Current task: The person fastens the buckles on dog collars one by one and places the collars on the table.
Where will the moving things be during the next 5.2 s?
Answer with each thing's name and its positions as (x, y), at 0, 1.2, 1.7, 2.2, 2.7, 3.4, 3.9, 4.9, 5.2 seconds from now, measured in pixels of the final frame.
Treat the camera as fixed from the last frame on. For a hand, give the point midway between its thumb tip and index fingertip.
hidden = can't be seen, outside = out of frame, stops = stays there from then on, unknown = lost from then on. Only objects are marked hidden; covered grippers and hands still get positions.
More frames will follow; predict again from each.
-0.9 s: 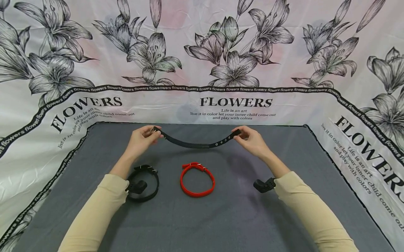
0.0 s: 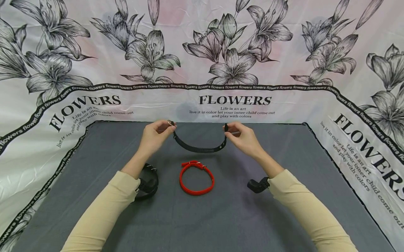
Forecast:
black dog collar with metal buckle: (200, 150) (206, 167) (205, 166) (205, 169) stops
left hand: (179, 126) (199, 136) (202, 140) (204, 143) (204, 139) (201, 138) (197, 134) (199, 137) (201, 143)
right hand: (228, 131) (210, 140) (207, 141) stops

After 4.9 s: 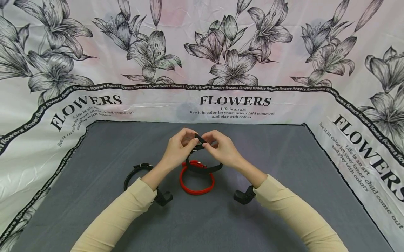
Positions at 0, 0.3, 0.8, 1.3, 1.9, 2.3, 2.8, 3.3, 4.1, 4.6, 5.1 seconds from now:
black dog collar with metal buckle: (204, 170) (205, 169) (199, 167) (195, 168) (194, 165) (195, 166) (195, 166) (192, 164) (194, 166) (194, 166) (191, 165)
left hand: (200, 137) (202, 143) (200, 140) (201, 141) (202, 142) (201, 139) (195, 132) (189, 127) (195, 129) (202, 140) (203, 140)

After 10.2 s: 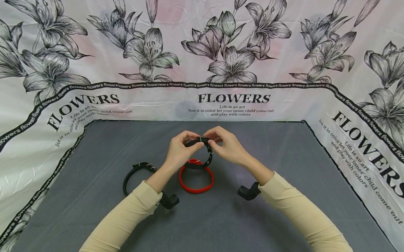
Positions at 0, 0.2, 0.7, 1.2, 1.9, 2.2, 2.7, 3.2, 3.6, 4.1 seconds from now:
black dog collar with metal buckle: (195, 167) (196, 167) (196, 167) (197, 165) (201, 168) (207, 169) (220, 171) (231, 177) (238, 182) (241, 185)
left hand: (204, 140) (205, 139) (204, 137) (201, 135) (201, 136) (202, 143) (213, 146) (223, 154) (229, 160) (232, 163)
right hand: (210, 139) (211, 140) (210, 142) (210, 143) (217, 141) (222, 141) (234, 143) (243, 152) (248, 159) (252, 161)

